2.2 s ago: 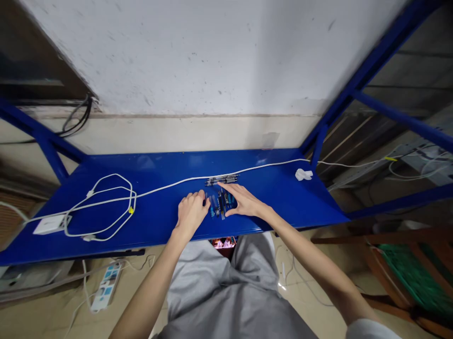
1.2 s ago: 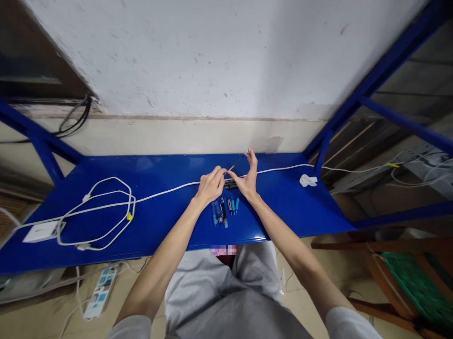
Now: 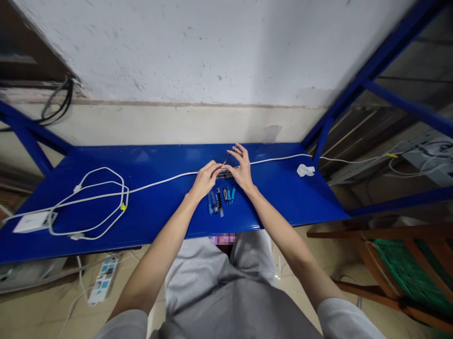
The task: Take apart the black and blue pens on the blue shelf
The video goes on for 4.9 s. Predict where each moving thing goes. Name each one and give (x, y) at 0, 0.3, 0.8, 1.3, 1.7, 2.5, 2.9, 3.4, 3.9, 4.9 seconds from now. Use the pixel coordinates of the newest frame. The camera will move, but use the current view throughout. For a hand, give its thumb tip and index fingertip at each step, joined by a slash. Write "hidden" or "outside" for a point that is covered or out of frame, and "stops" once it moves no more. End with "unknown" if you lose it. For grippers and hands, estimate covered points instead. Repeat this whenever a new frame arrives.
thin pen refill: (225, 161) (225, 162) (223, 165) (220, 168) (220, 168) (219, 170) (219, 170) (219, 170) (220, 171) (217, 168)
right hand: (222, 165)/(226, 152) (222, 164)/(226, 153) (232, 159)/(226, 156) (226, 166)/(224, 169) (223, 164)/(226, 173) (222, 165)/(225, 176) (221, 165)/(225, 176) (221, 165)/(225, 176) (227, 160)/(231, 175) (216, 199)/(215, 195)

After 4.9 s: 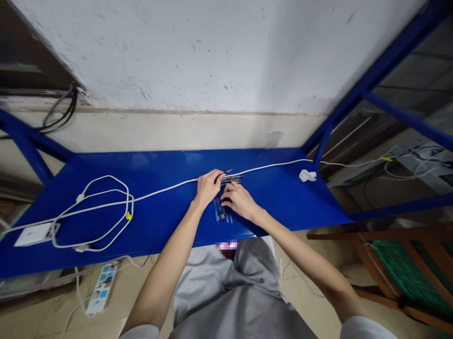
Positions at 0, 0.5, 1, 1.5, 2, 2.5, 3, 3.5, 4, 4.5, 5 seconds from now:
blue pen cap: (238, 200) (238, 200) (238, 200) (238, 200) (238, 200) (238, 200) (238, 200) (238, 200) (238, 200) (238, 200) (241, 169)
right hand: (221, 205)/(221, 201) (221, 202)/(222, 201) (235, 168)/(236, 167) (233, 170)/(235, 169) (234, 170)/(234, 168) (231, 175)/(235, 177) (231, 176)/(232, 180) (230, 179)/(231, 182) (244, 180)/(242, 182) (237, 211)/(238, 185) (247, 158)/(239, 167)

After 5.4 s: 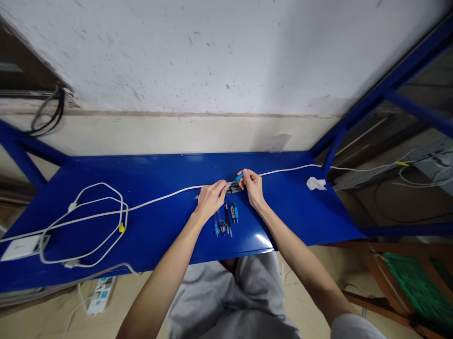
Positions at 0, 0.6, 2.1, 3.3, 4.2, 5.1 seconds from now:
clear blue pen barrel: (212, 190) (215, 189) (230, 180) (228, 183) (226, 184) (222, 188)
blue pen cap: (239, 178) (232, 181) (247, 181) (247, 180) (243, 183) (235, 188)
left hand: (228, 186)/(228, 189) (229, 187)/(230, 181) (222, 180)/(224, 176) (226, 184)/(226, 182) (225, 183)/(225, 184) (225, 190)/(226, 188)
right hand: (245, 168)/(238, 175) (236, 176)/(232, 178) (236, 177)/(235, 178) (238, 176)/(242, 184) (234, 181)/(236, 186) (235, 187)/(233, 186)

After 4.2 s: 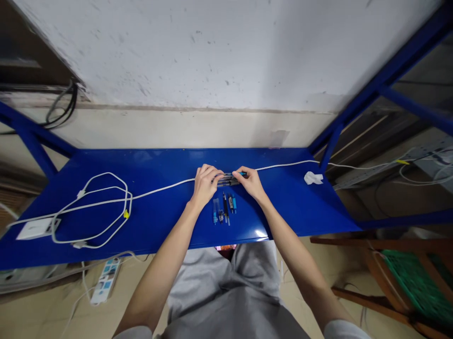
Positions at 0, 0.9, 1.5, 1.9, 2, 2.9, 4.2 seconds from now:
clear blue pen barrel: (225, 175) (221, 179) (219, 188) (217, 192) stops
blue pen cap: (241, 174) (233, 180) (231, 189) stops
clear blue pen barrel: (214, 213) (214, 213) (214, 213) (214, 213) (214, 213) (207, 208) (218, 180)
thin pen refill: hidden hidden hidden hidden (226, 188) (226, 188) (234, 172)
left hand: (224, 174)/(224, 176) (224, 180)/(225, 179) (218, 190)/(218, 192) (207, 195)/(208, 199) (212, 200)/(209, 207) (207, 204)/(208, 204) (227, 179)/(230, 174)
right hand: (232, 172)/(234, 178) (233, 178)/(231, 178) (233, 189)/(233, 188) (231, 206)/(228, 195) (226, 228)/(220, 196) (226, 227)/(218, 195) (242, 168)/(238, 164)

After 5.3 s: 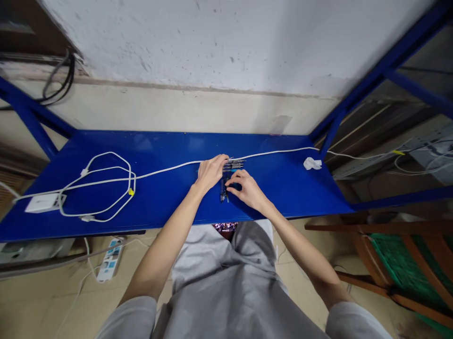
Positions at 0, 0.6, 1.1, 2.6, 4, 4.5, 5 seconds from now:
blue pen cap: (236, 184) (236, 184) (236, 184) (236, 184) (236, 184) (242, 161) (238, 157)
right hand: (228, 187)/(226, 185) (225, 195)/(222, 191) (224, 192)/(223, 190) (229, 158)/(233, 164) (233, 196)/(229, 175) (246, 148)/(241, 162) (243, 148)/(238, 155)

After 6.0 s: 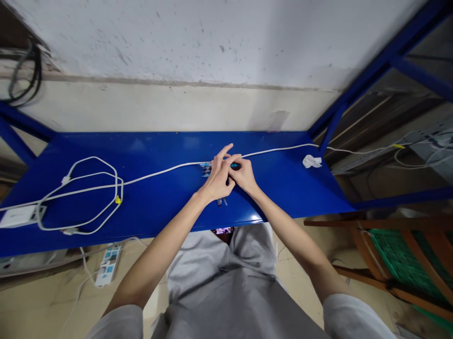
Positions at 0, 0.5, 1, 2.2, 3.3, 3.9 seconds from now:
clear blue pen barrel: (216, 166) (222, 160) (220, 161) (219, 164) (215, 178) (216, 174)
blue pen cap: (234, 166) (240, 158) (236, 158) (231, 163) (230, 177) (230, 173)
left hand: (230, 177)/(241, 155) (222, 162)/(223, 162) (225, 164)/(224, 162) (225, 163)/(224, 164) (222, 180)/(221, 178) (217, 177)/(218, 175)
right hand: (223, 165)/(221, 160) (232, 158)/(234, 156) (229, 161)/(228, 159) (231, 159)/(233, 166) (230, 178)/(229, 177) (230, 174)/(229, 172)

